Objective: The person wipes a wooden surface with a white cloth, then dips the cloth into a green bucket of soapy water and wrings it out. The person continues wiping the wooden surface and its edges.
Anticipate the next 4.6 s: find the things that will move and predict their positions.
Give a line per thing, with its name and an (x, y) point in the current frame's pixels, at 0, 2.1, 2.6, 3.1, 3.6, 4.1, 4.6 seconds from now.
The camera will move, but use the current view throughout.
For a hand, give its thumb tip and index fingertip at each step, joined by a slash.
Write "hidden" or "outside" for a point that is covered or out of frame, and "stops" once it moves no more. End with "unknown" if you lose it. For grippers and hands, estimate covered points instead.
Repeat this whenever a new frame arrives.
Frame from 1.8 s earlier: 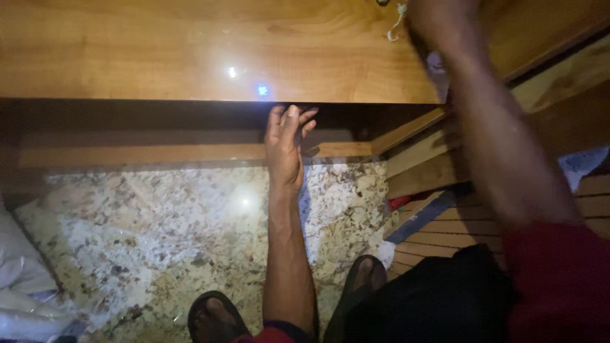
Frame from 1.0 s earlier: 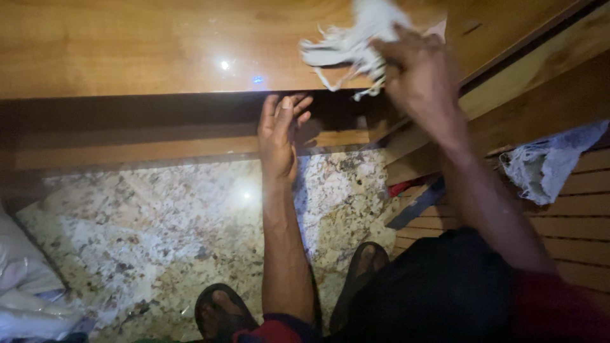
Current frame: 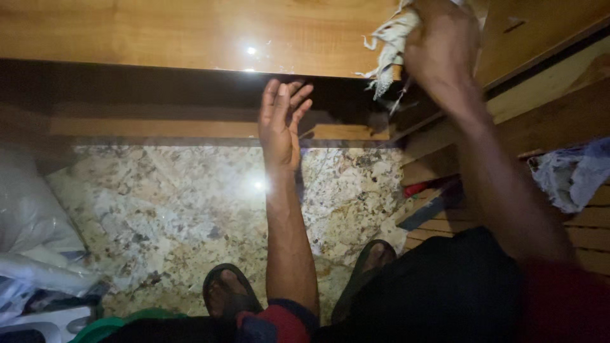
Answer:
white frayed cloth: (396, 43) hidden hidden outside (259, 76) (412, 4) hidden
left hand: (282, 91)/(280, 76) (168, 112)/(160, 84) (78, 135)/(84, 102) (35, 155)/(54, 115) (163, 104)/(180, 83) (255, 79)/(263, 69) (336, 82)/(333, 70)

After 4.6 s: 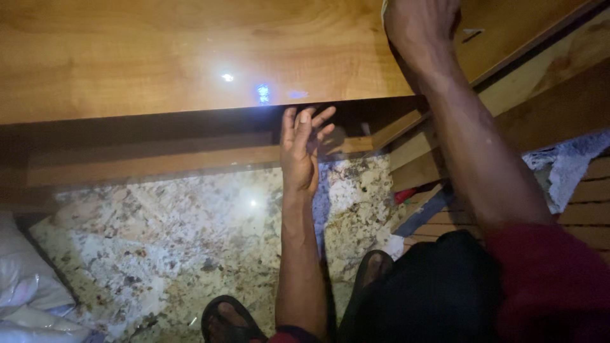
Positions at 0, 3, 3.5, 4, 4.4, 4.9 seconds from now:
white frayed cloth: hidden (329, 25) (248, 50) (166, 75) (295, 77) (223, 70)
left hand: (304, 114)/(303, 101) (243, 129)/(247, 118) (243, 131)/(247, 120) (242, 132)/(244, 120) (234, 134)/(232, 117) (231, 133)/(230, 114)

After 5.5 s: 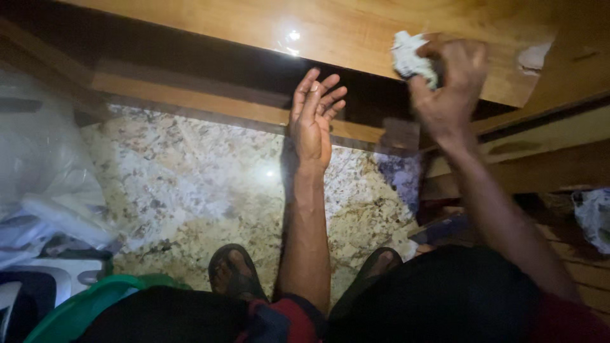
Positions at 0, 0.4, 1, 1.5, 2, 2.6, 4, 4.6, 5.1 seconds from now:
white frayed cloth: (414, 57) (372, 93) (432, 62) (470, 49) (332, 110) (195, 145) (255, 131) (309, 101) (264, 134)
green bucket with black handle: (100, 310) (100, 310) (100, 310) (100, 310) outside outside (171, 215) (250, 173) (245, 180)
left hand: (314, 88)/(316, 71) (319, 87)/(333, 90) (355, 83)/(364, 75) (449, 90)/(434, 46) unknown
right hand: (422, 73)/(422, 51) (382, 93)/(385, 69) (472, 39)/(454, 37) (503, 46)/(503, 30) (322, 70)/(317, 51) (183, 132)/(185, 119) (249, 139)/(257, 116) (312, 89)/(308, 82) (272, 126)/(267, 116)

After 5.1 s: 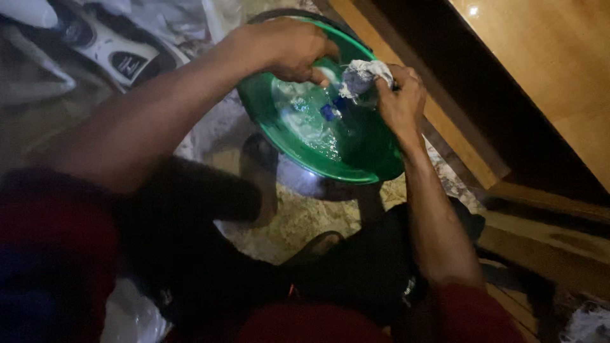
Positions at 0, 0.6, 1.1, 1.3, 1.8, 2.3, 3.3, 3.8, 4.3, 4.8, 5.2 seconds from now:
white frayed cloth: (364, 78) (337, 61) (304, 90) (303, 91) (318, 105) (297, 98) (304, 97) (318, 123) (333, 114) (307, 109) (300, 97)
left hand: (321, 86)/(329, 57) (306, 120)/(298, 94) (295, 107)/(297, 106) (292, 111)/(297, 108) (292, 112)/(295, 107) (299, 112)/(302, 110) (288, 92)/(283, 81) (311, 112)/(324, 112) (316, 111)/(329, 111) (290, 90)/(302, 94) (274, 97)/(271, 95)
right hand: (377, 77)/(380, 66) (337, 68)/(343, 65) (340, 115)/(344, 112) (318, 115)/(319, 104) (330, 120)/(335, 123) (338, 109)/(336, 102) (329, 115)/(333, 111) (313, 116)/(317, 116) (327, 98)/(327, 97) (309, 102)/(309, 97) (320, 112)/(330, 109)

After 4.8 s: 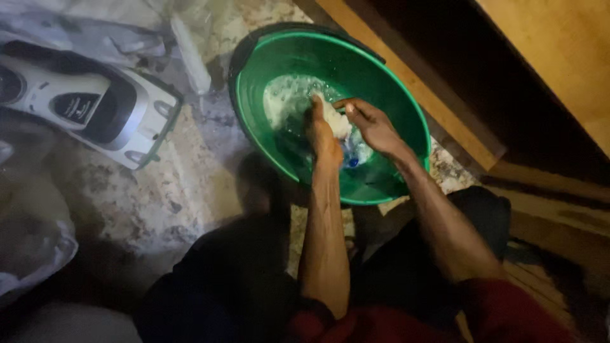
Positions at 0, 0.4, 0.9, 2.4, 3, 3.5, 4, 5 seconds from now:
white frayed cloth: (335, 120) (318, 104) (323, 101) (315, 113) (337, 133) (334, 116) (325, 115) (362, 115)
left hand: (312, 101)/(321, 100) (296, 112)/(286, 108) (306, 116)/(303, 113) (298, 113)/(300, 110) (307, 120)/(317, 114) (315, 105)/(306, 101) (308, 113)/(306, 108) (357, 116)/(364, 118)
right hand: (342, 114)/(337, 107) (340, 115)/(347, 108) (342, 106)/(340, 99) (332, 138)/(336, 131) (344, 116)/(338, 118) (346, 99)/(354, 105) (342, 118)/(352, 113) (362, 100)/(371, 76)

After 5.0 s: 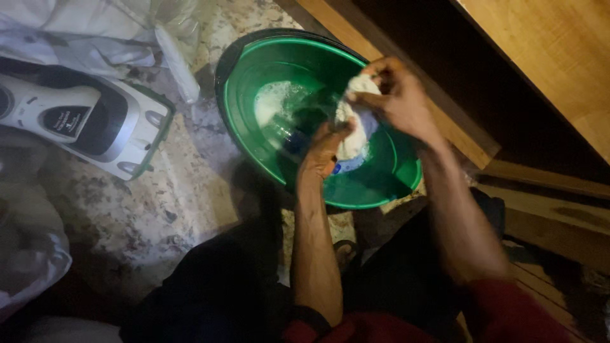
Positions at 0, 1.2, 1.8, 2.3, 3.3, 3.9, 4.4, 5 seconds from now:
white frayed cloth: (355, 116) (337, 116) (350, 122) (364, 100) (382, 93) (362, 124) (364, 123) (360, 121)
left hand: (351, 117)/(359, 118) (355, 120)/(356, 125) (360, 134)/(366, 123) (368, 127)/(355, 102) (368, 113)/(363, 98) (370, 113)/(358, 94) (370, 114)/(358, 96) (358, 104)/(342, 92)
right hand: (353, 101)/(362, 77) (311, 85)/(308, 93) (347, 107)/(342, 86) (358, 114)/(367, 89) (375, 123)/(383, 87) (358, 151)/(366, 112) (358, 149)/(369, 115) (365, 149)/(371, 115)

